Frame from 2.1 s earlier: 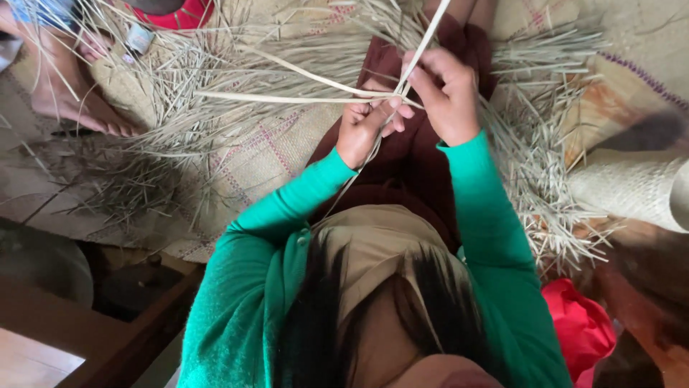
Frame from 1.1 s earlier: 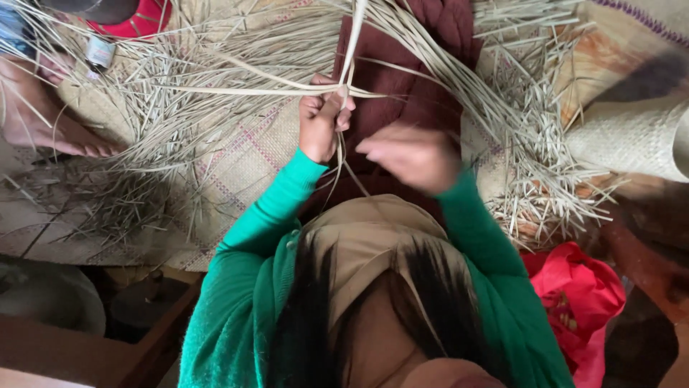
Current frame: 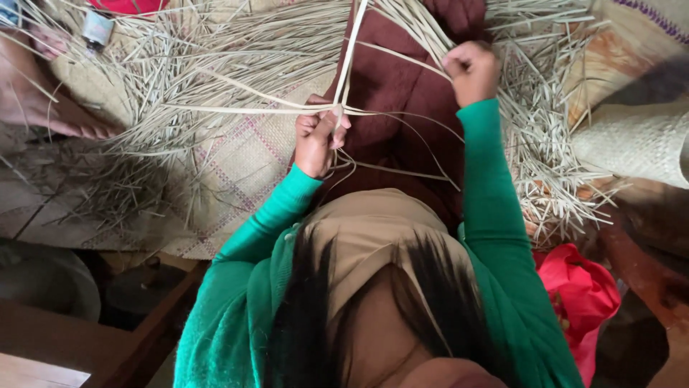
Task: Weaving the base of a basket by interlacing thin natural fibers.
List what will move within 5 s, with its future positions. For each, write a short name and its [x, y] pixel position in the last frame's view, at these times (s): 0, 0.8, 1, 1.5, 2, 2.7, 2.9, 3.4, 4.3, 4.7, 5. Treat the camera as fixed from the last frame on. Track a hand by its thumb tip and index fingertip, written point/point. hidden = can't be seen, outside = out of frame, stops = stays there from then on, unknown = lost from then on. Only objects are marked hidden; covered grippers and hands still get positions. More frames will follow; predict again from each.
thin pale fiber strand: hidden hidden hidden [467, 33] [423, 37] hidden hidden hidden hidden hidden hidden
right hand: [444, 64]/[446, 59] [620, 6]/[614, 14] [673, 4]/outside [447, 74]/[443, 68] [428, 79]/[421, 77] outside outside [442, 25]/[443, 22] [436, 37]/[434, 37] [426, 17]/[434, 8] [425, 43]/[423, 29]

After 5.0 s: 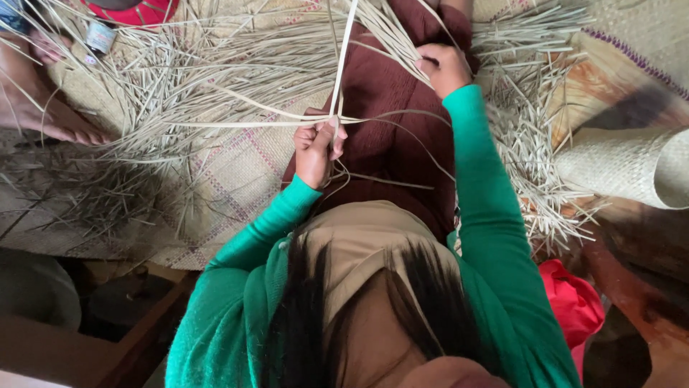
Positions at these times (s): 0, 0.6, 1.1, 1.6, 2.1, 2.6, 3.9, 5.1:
thin pale fiber strand: hidden hidden hidden hidden [441, 19] [473, 5] [435, 27] [477, 18]
right hand: [420, 65]/[418, 52] [449, 41]/[443, 40] [448, 26]/[456, 22] [432, 52]/[426, 50] [466, 42]/[460, 29] [537, 16]/[537, 6] [453, 66]/[452, 61] [557, 62]/[562, 50]

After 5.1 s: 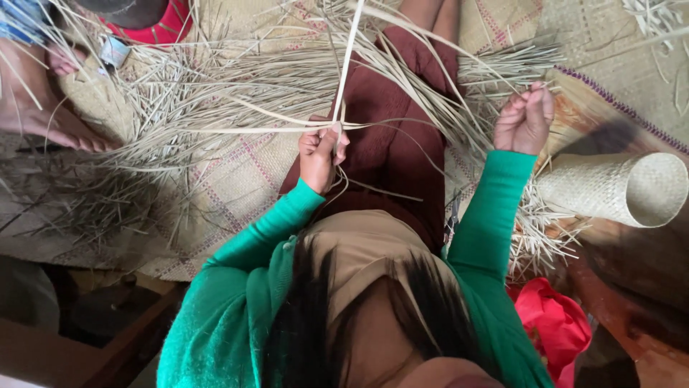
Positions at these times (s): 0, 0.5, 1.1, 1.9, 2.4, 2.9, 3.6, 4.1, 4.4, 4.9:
woven fiber basket base: [337, 126] [334, 131] [343, 123] [359, 118] [360, 122] [359, 123] [363, 126] [369, 131] stops
thin pale fiber strand: [463, 52] [426, 56] [428, 53] [321, 87] hidden hidden hidden hidden hidden hidden
left hand: [334, 129]/[334, 129] [331, 134]/[333, 135] [338, 125]/[343, 129] [358, 123]/[364, 124] [358, 127]/[365, 126] [357, 125]/[364, 122] [358, 126]/[364, 127] [361, 133]/[368, 132] [363, 137]/[368, 135] [362, 144]/[372, 131]
right hand: [534, 93]/[538, 83] [449, 106]/[454, 101] [458, 96]/[462, 95] [369, 111]/[357, 104] [372, 119]/[362, 112] [371, 121]/[362, 115] [372, 133]/[371, 120] [382, 127]/[379, 120] [378, 133]/[373, 120] [379, 122]/[376, 119]

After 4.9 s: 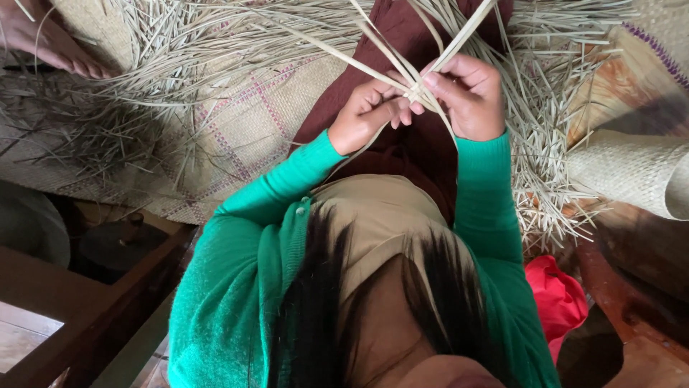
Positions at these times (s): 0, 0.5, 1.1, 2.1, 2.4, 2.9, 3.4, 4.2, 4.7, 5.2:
woven fiber basket base: [417, 93] [418, 92] [420, 80] [412, 73] [413, 72] [398, 55] [406, 63] [341, 30] [367, 70] [371, 77]
left hand: [401, 106]/[416, 92] [406, 95]/[412, 90] [416, 87]/[420, 79] [410, 77]/[410, 75] [409, 76]/[411, 74] [397, 53]/[402, 55] [396, 68]/[404, 62] [339, 25]/[339, 23] [364, 68]/[371, 65] [369, 77]/[376, 73]
right hand: [427, 82]/[425, 78] [426, 84]/[424, 81] [429, 76]/[429, 68] [436, 58]/[446, 55] [443, 50]/[448, 43] [418, 88]/[424, 83] [420, 45]/[420, 22] [411, 113]/[403, 101] [468, 71]/[474, 65] [472, 81]/[473, 81]

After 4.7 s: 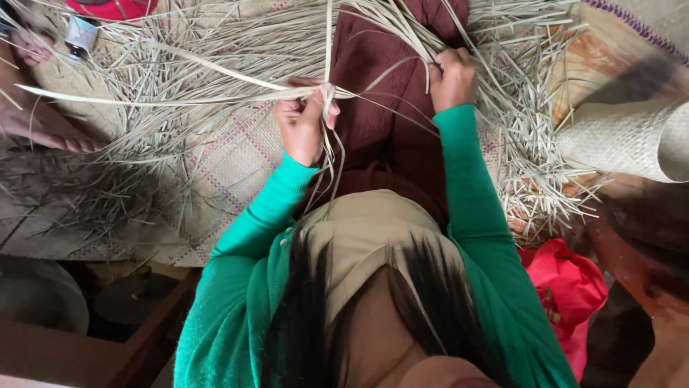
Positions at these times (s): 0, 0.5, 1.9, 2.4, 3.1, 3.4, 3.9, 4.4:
thin pale fiber strand: hidden [415, 29] [518, 0] [463, 6] [413, 33] [460, 15] [446, 27] [455, 32]
left hand: [323, 91]/[329, 86] [329, 98]/[335, 93] [331, 99]/[336, 97] stops
right hand: [433, 69]/[438, 63] [437, 79]/[437, 79] [487, 41]/[481, 32] [465, 54]/[455, 60] [433, 78]/[435, 87] [459, 70]/[454, 77] [452, 82]/[452, 91] [454, 90]/[455, 88]

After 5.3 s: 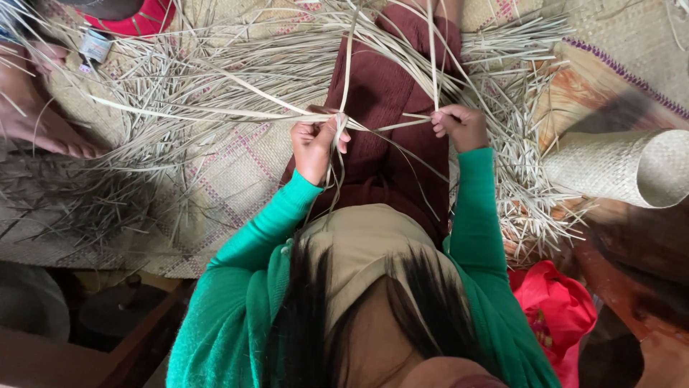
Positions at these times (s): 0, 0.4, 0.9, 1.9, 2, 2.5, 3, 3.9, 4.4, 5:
woven fiber basket base: [340, 119] [346, 114] [375, 110] [368, 111] [368, 111] [365, 114] [367, 119] [361, 107] [353, 110] [335, 105]
thin pale fiber strand: [433, 54] [460, 56] [324, 78] hidden hidden hidden hidden hidden hidden hidden
left hand: [339, 117]/[339, 116] [342, 112]/[348, 112] [369, 113]/[375, 109] [365, 114]/[366, 111] [366, 114]/[367, 111] [362, 116]/[367, 111] [366, 122]/[364, 121] [359, 112]/[360, 107] [354, 116]/[355, 109] [346, 116]/[342, 113]
right hand: [439, 114]/[436, 112] [458, 97]/[456, 97] [386, 107]/[379, 99] [389, 114]/[382, 96] [385, 127]/[384, 97] [368, 132]/[362, 107] [412, 68]/[406, 71] [387, 109]/[391, 104] [352, 93]/[354, 87] [333, 101]/[335, 92]

